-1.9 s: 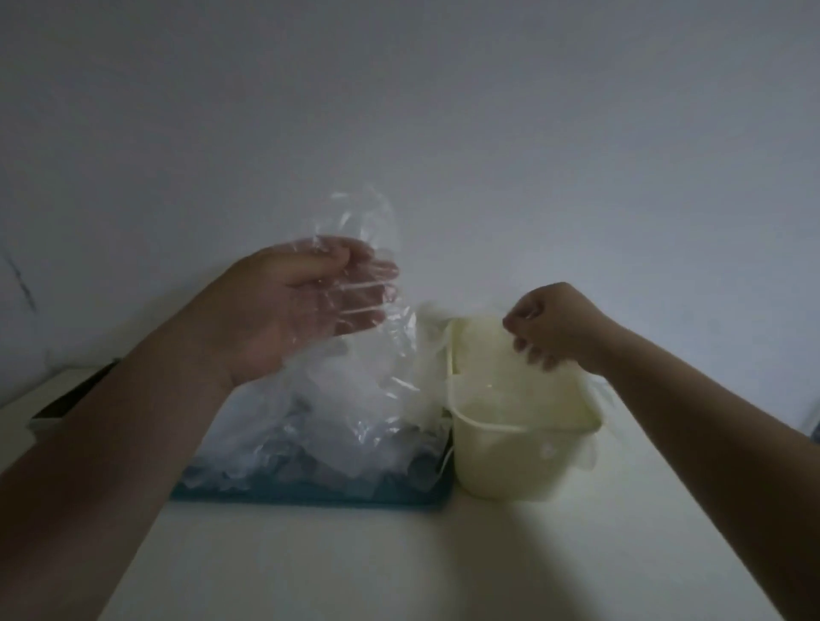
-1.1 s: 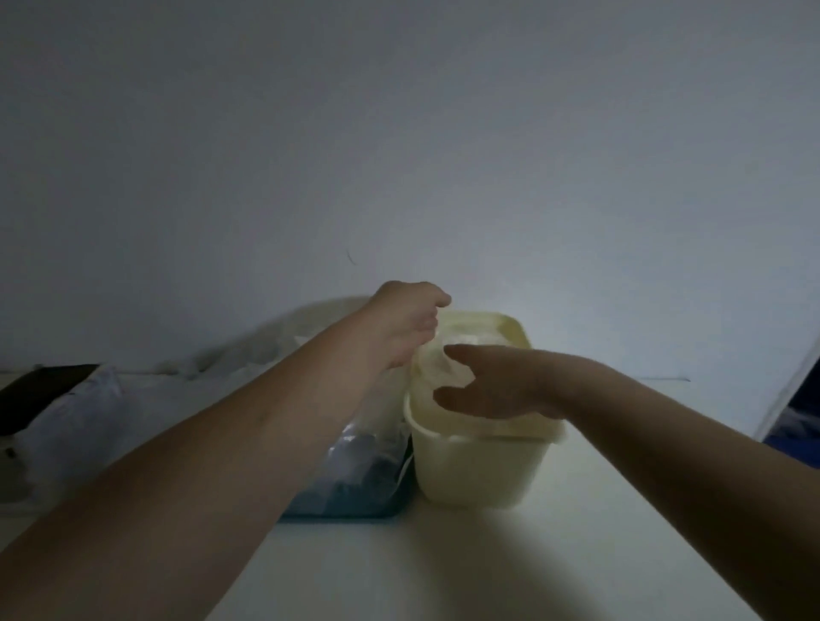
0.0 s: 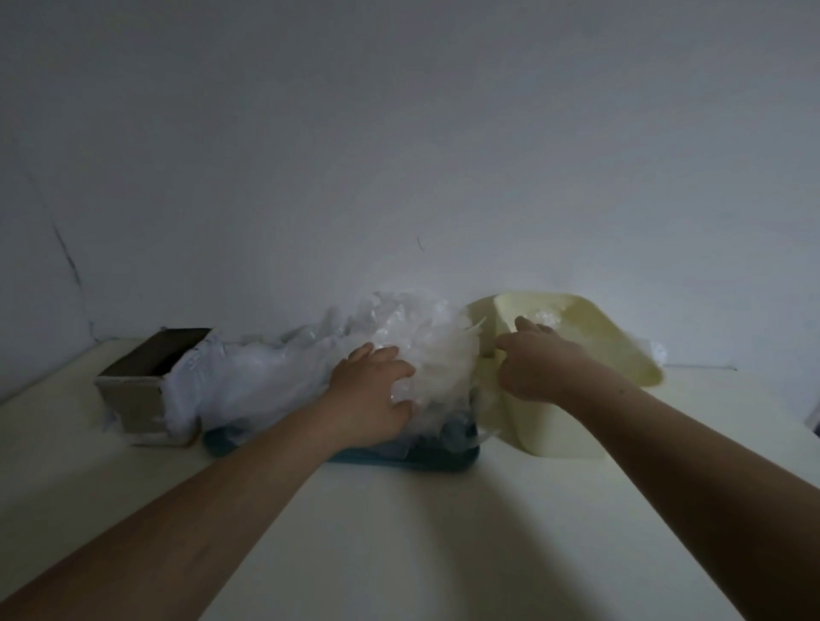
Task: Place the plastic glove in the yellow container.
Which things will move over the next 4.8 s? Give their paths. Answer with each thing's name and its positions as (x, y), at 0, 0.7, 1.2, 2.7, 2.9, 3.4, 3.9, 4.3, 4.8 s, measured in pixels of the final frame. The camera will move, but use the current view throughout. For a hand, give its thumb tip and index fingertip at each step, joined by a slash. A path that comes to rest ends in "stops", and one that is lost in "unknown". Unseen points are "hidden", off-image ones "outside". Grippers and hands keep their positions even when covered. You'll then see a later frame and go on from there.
clear plastic glove: (397, 378) (400, 376) (411, 382) (371, 405) (342, 423) (391, 408) (384, 389) (406, 397) (423, 407)
left hand: (417, 404)/(415, 366) (396, 337)/(405, 304) (368, 350)/(375, 339) (347, 381)/(338, 382) (361, 389)/(355, 392) (337, 350)/(341, 363) (350, 331)/(351, 338) (387, 318)/(382, 323) (385, 333)/(376, 324)
right hand: (511, 371)/(501, 353) (383, 366)/(379, 305) (449, 357)/(437, 376) (468, 348)/(471, 355) (387, 381)/(424, 317) (447, 370)/(451, 405) (478, 381)/(493, 367) (404, 357)/(384, 358) (414, 378)/(424, 389)

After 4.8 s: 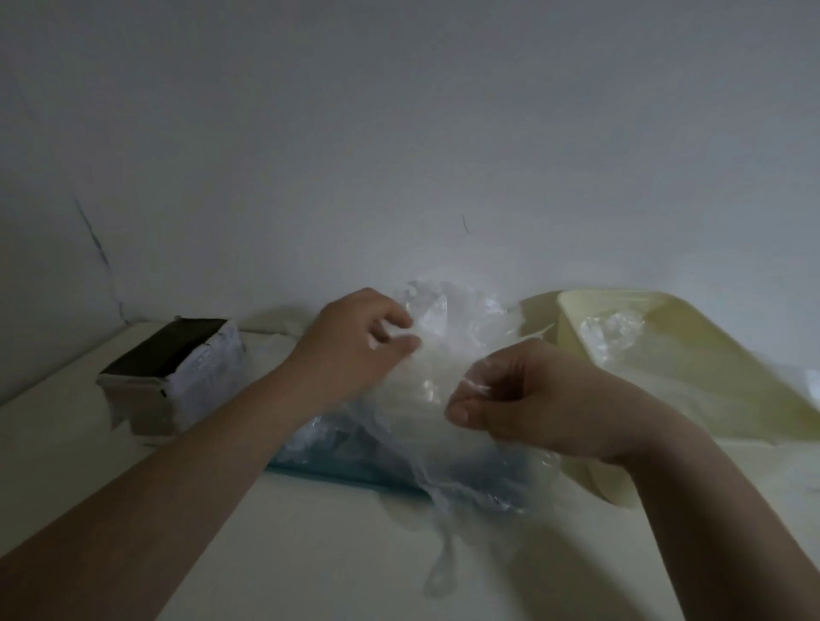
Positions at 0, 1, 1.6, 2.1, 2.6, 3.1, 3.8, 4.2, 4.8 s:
clear plastic glove: (461, 448) (454, 394) (459, 416) (445, 410) (386, 393) (460, 359) (626, 331) (680, 363) (627, 353)
left hand: (417, 337)/(407, 326) (419, 255)/(404, 288) (399, 309)/(396, 324) (400, 319)/(408, 327) (256, 237)/(267, 262) (402, 244)/(392, 286) (619, 240)/(610, 239) (645, 318)/(640, 293) (586, 282)/(583, 260)
right hand: (452, 407)/(464, 424) (470, 364)/(468, 361) (486, 353)/(490, 359) (475, 354)/(476, 368) (470, 364)/(473, 388) (576, 251)/(571, 270) (667, 315)/(675, 321) (754, 260)/(757, 221) (590, 399)/(580, 357)

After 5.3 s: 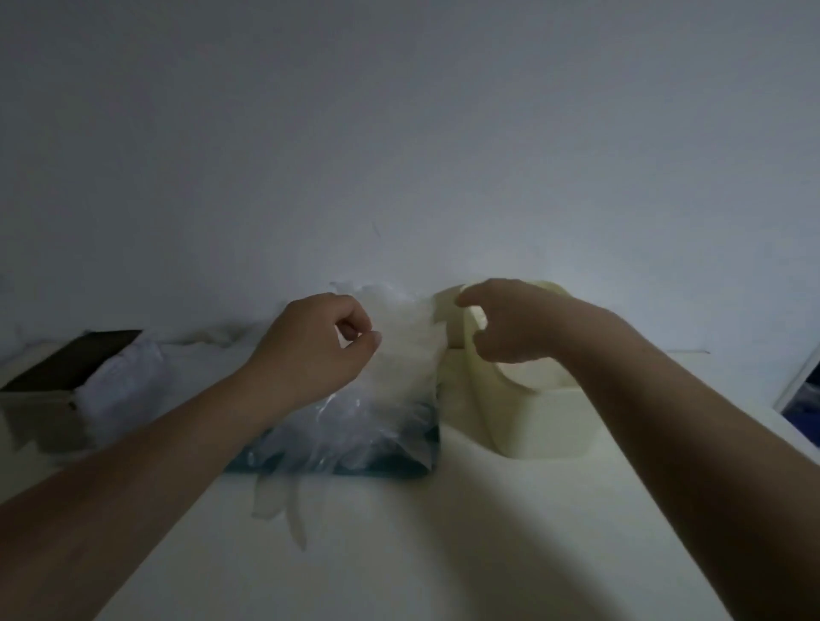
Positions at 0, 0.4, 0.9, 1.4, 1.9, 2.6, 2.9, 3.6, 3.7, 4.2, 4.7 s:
clear plastic glove: hidden (316, 406) (339, 398) (334, 396) (359, 415) (396, 443) (359, 362) (363, 400) (352, 411) (367, 393) (389, 336)
left hand: (377, 331)/(369, 334) (321, 440)/(269, 441) (359, 372)/(326, 362) (298, 316)/(318, 319) (336, 353)/(340, 359) (349, 348)/(342, 367) (313, 292)/(317, 310) (307, 318)/(304, 338) (321, 332)/(320, 350) (289, 275)/(337, 325) (326, 285)/(341, 293)
right hand: (479, 334)/(451, 291) (358, 385)/(353, 374) (362, 377)/(379, 336) (358, 339)/(372, 309) (389, 322)/(382, 329) (379, 402)/(379, 412) (375, 336)/(373, 337) (347, 384)/(342, 382) (346, 365)/(341, 367) (380, 328)/(378, 336) (468, 254)/(463, 260)

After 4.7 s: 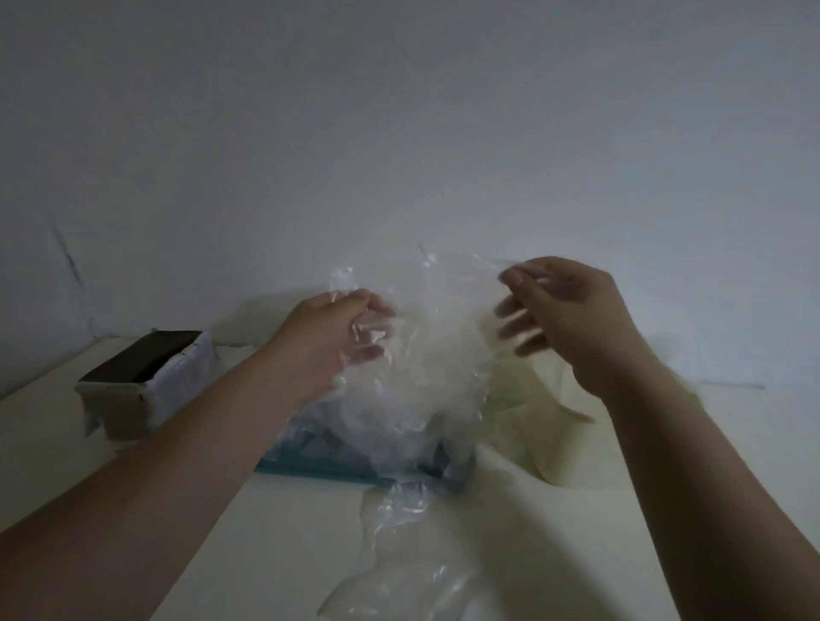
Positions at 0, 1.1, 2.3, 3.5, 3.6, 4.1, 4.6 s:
clear plastic glove: (429, 352) (585, 359) hidden hidden hidden hidden hidden
clear plastic glove: (410, 576) (410, 576) (424, 559) (425, 399) (428, 416) (445, 433) (430, 353)
left hand: (370, 300)/(383, 308) (546, 313)/(550, 303) outside/(400, 571) (366, 325)/(377, 321) (391, 345)/(401, 328) (402, 337)/(402, 341) (388, 292)/(397, 291)
right hand: (511, 276)/(505, 282) (624, 261)/(617, 242) (425, 468)/(394, 464) (415, 365)/(411, 374) (410, 372)/(412, 381) (430, 391)/(428, 404) (442, 336)/(437, 333)

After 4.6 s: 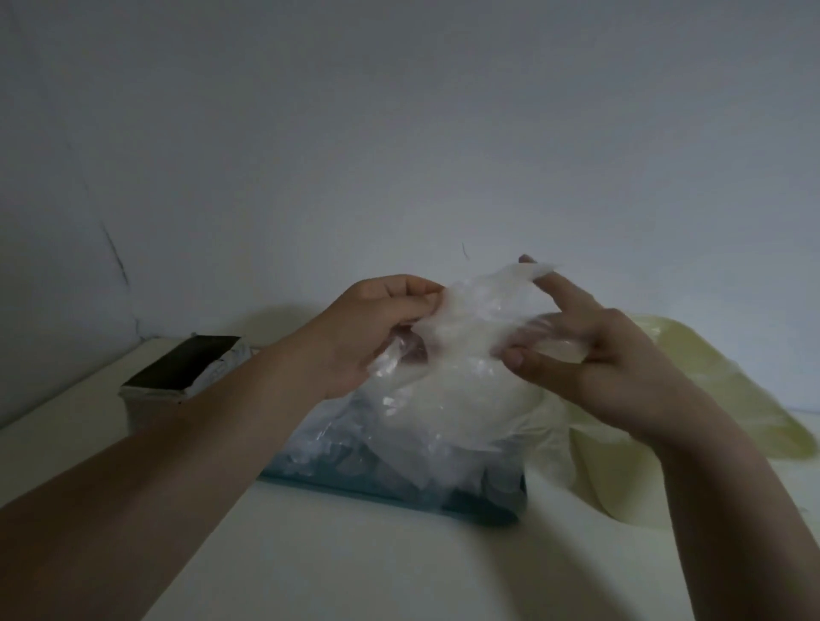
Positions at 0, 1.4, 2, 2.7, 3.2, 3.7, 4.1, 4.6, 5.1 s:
clear plastic glove: (474, 365) (509, 374) (609, 359) (619, 370) hidden hidden hidden hidden hidden
clear plastic glove: hidden hidden hidden hidden (459, 399) (447, 388) (443, 405) (406, 382) (426, 445)
left hand: (439, 304)/(448, 303) (422, 306)/(432, 312) (584, 279)/(592, 286) (544, 296)/(547, 277) (458, 386)/(451, 392) (445, 359)/(437, 348) (434, 367)/(427, 379) (355, 286)/(357, 325) (426, 347)/(407, 359)
right hand: (502, 356)/(496, 352) (558, 347)/(557, 360) (673, 325)/(651, 328) (616, 413)/(584, 391) (553, 354)/(521, 335) (477, 340)/(476, 340) (468, 378)/(453, 379) (482, 449)/(469, 345) (417, 389)/(417, 378)

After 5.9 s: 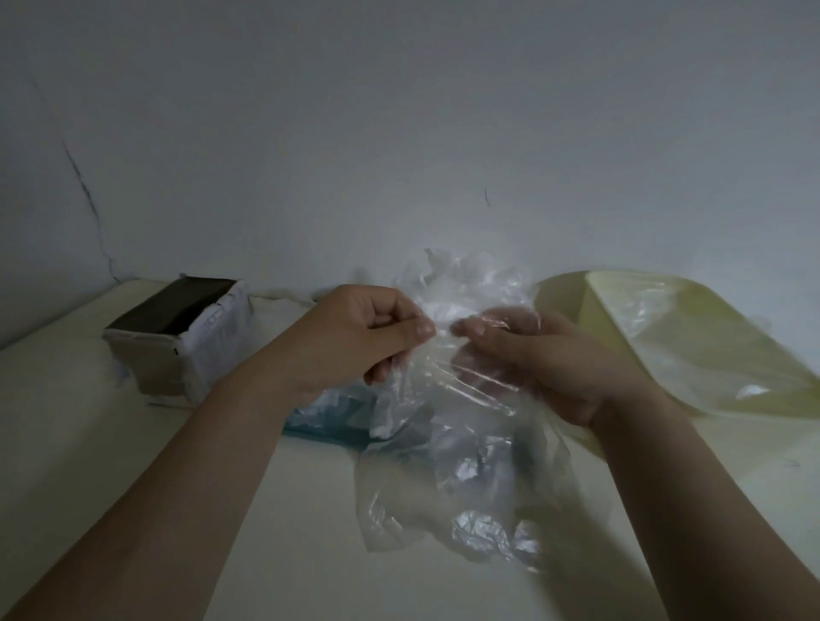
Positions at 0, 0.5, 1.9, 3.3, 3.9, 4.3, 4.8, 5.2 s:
clear plastic glove: (468, 403) (478, 430) (475, 377) (690, 340) (643, 344) hidden hidden hidden
clear plastic glove: (442, 512) (427, 520) (492, 486) (492, 486) (492, 486) (492, 486) (492, 486) (481, 499)
left hand: (426, 329)/(423, 339) (415, 479)/(388, 455) (413, 316)/(418, 316) (665, 308)/(672, 292) (584, 304)/(583, 295) (460, 357)/(468, 344) (434, 320)/(433, 307) (474, 486)/(435, 463)
right hand: (475, 328)/(457, 340) (463, 342)/(465, 357) (482, 325)/(494, 349) (784, 258)/(766, 230) (624, 388)/(602, 369) (577, 333)/(541, 300) (467, 364)/(468, 347) (481, 391)/(488, 318)

